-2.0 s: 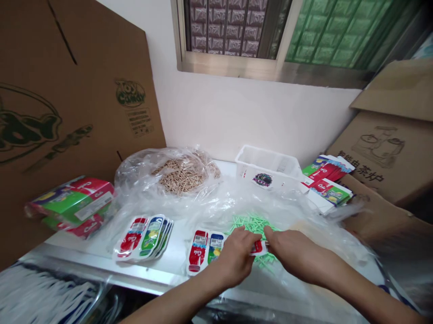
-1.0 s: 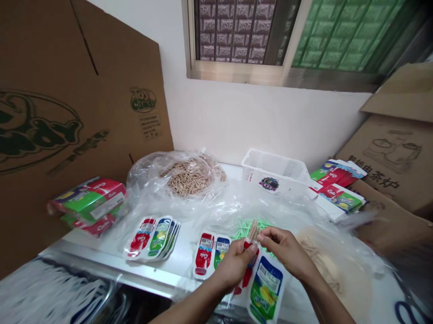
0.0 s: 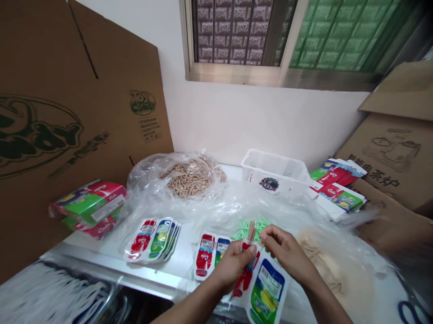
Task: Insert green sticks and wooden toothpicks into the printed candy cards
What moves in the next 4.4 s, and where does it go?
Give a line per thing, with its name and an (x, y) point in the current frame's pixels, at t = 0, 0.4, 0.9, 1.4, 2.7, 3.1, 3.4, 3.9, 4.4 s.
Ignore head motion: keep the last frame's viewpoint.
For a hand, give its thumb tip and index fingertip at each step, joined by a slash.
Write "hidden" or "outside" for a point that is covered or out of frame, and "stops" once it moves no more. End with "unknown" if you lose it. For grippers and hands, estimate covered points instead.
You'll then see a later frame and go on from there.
red and green printed candy card: (258, 284) (259, 287) (261, 289) (259, 281) (146, 237) stops
red and green printed candy card: (214, 256) (214, 256) (214, 256) (214, 256) (214, 256) (211, 261) (208, 260) (220, 271) (226, 258)
left hand: (257, 246)/(262, 257) (259, 249)/(264, 260) (259, 253)/(267, 262) (265, 259)/(268, 263) (189, 244)/(184, 241) (199, 252)/(196, 259) (197, 258)/(203, 255) (225, 260)/(227, 257) (237, 248)/(234, 246)
right hand: (261, 234)/(262, 242) (258, 237)/(259, 243) (260, 236)/(259, 242) (261, 248)/(249, 232) (225, 267)/(226, 265) (227, 270)/(227, 267) (225, 259)/(230, 243) (231, 272)/(226, 272) (277, 241)/(272, 238)

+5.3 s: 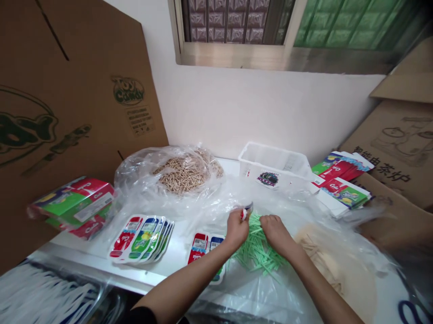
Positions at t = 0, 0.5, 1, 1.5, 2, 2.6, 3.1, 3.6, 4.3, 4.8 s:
red and green printed candy card: (246, 212) (254, 211) (253, 211) (252, 231) (254, 242) (256, 251) (245, 261) (246, 262) (246, 264) (247, 267)
bunch of green sticks: hidden (271, 220) (265, 229) (265, 230) (265, 239) (262, 235) (249, 234) (250, 235) (250, 237) (251, 238)
left hand: (250, 211)/(252, 215) (253, 207)/(255, 210) (254, 208)/(254, 212) (253, 233)/(252, 235) (245, 248)/(255, 237) (254, 253)/(256, 253) (255, 247)/(249, 254) (256, 248)/(249, 256) (255, 251)/(249, 259) (258, 253)/(248, 260)
right hand: (266, 227)/(259, 228) (271, 213)/(262, 213) (262, 233)/(261, 231) (270, 235)/(269, 240) (268, 247)/(271, 250) (265, 244)/(253, 228) (258, 233)/(257, 240) (256, 235)/(255, 237) (259, 234)/(257, 232) (258, 235)/(257, 239)

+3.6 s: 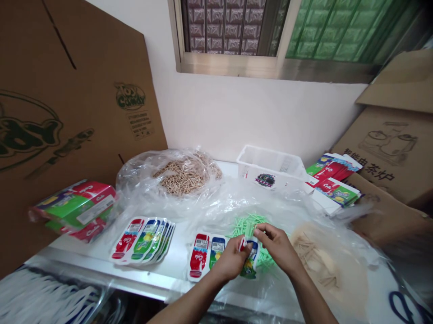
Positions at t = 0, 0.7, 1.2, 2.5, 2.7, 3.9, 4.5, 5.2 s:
red and green printed candy card: (247, 257) (246, 258) (248, 260) (245, 256) (238, 245) (204, 267) (245, 275) (252, 259)
left hand: (255, 243)/(250, 251) (255, 245)/(249, 254) (258, 246)/(249, 255) (253, 249)/(245, 256) (246, 246)/(246, 245) (197, 262)/(203, 269) (240, 260)/(238, 276) (250, 246)/(247, 260)
right hand: (256, 231)/(254, 234) (258, 230)/(256, 228) (258, 231)/(256, 235) (257, 238)/(254, 235) (254, 243)/(249, 235) (299, 248)/(295, 249) (309, 257)/(304, 239) (317, 252)/(312, 253)

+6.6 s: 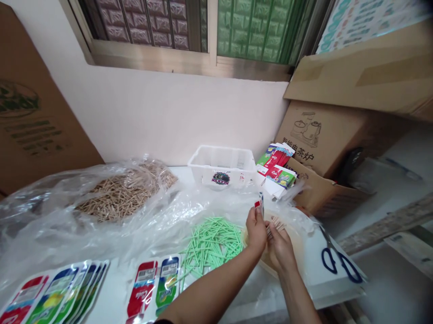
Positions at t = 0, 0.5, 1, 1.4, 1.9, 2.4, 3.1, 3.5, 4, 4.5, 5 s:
red and green printed candy card: (260, 207) (262, 207) (255, 213) (231, 241) (213, 259) (203, 265) (214, 272) (199, 298) (191, 301) (189, 307) (186, 309)
bunch of wooden toothpicks: (274, 225) (279, 225) (265, 234) (246, 238) (226, 258) (216, 265) (206, 254) (201, 249) (192, 249) (190, 251) (189, 253)
left hand: (258, 208)/(264, 208) (262, 209)/(267, 210) (254, 212)/(256, 221) (230, 239)/(229, 245) (212, 264)/(217, 261) (203, 272)/(206, 268) (211, 283)/(217, 275) (201, 266)/(205, 266) (191, 267)/(198, 267) (188, 268)/(197, 267) (186, 271)/(194, 270)
right hand: (270, 222)/(264, 221) (278, 224)/(274, 221) (264, 229)/(259, 236) (249, 251)/(243, 248) (229, 270)/(232, 280) (211, 273)/(232, 290) (232, 268)/(216, 248) (202, 260)/(202, 260) (201, 255)/(204, 265) (194, 256)/(196, 261) (188, 256)/(190, 261)

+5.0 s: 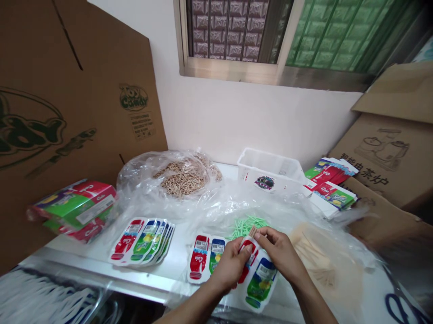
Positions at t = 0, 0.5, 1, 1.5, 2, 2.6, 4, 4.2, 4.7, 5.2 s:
red and green printed candy card: (254, 273) (254, 272) (256, 274) (257, 278) (257, 275) (250, 254) (143, 245) (144, 246) (139, 240) (139, 240)
left hand: (255, 244)/(256, 248) (255, 244)/(257, 248) (254, 245)/(259, 251) (255, 248)/(261, 254) (254, 249)/(258, 255) (247, 255)/(247, 252) (132, 236)/(126, 221) (146, 239)/(148, 231) (197, 255)/(192, 257) (189, 254)/(190, 259)
right hand: (256, 234)/(253, 239) (259, 234)/(255, 234) (263, 236)/(262, 243) (258, 235)/(255, 240) (259, 237)/(255, 234) (275, 230)/(270, 226) (154, 230)/(157, 228) (164, 252)/(161, 252) (220, 276)/(221, 288) (223, 255)/(225, 246)

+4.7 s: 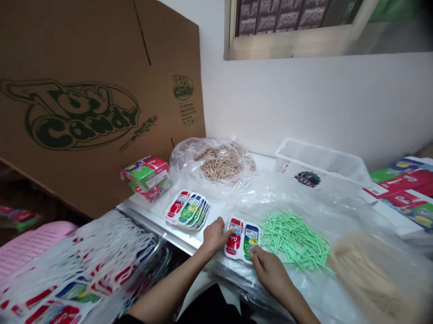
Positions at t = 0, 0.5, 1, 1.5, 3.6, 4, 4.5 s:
red and green printed candy card: (242, 239) (236, 240) (239, 234) (258, 249) (289, 204) (281, 201) (285, 205)
bunch of green sticks: hidden hidden hidden hidden (306, 212) (302, 215) (298, 215)
left hand: (229, 229)/(225, 230) (224, 227)/(224, 231) (232, 229)/(232, 224) (267, 236)/(267, 234) (295, 204)/(291, 197) (288, 198)/(288, 204) (290, 205)/(290, 199)
right hand: (251, 252)/(251, 262) (254, 236)/(256, 228) (253, 233)/(249, 234) (300, 247)/(297, 249) (302, 209)/(294, 206) (301, 216)/(295, 217) (301, 218)/(294, 217)

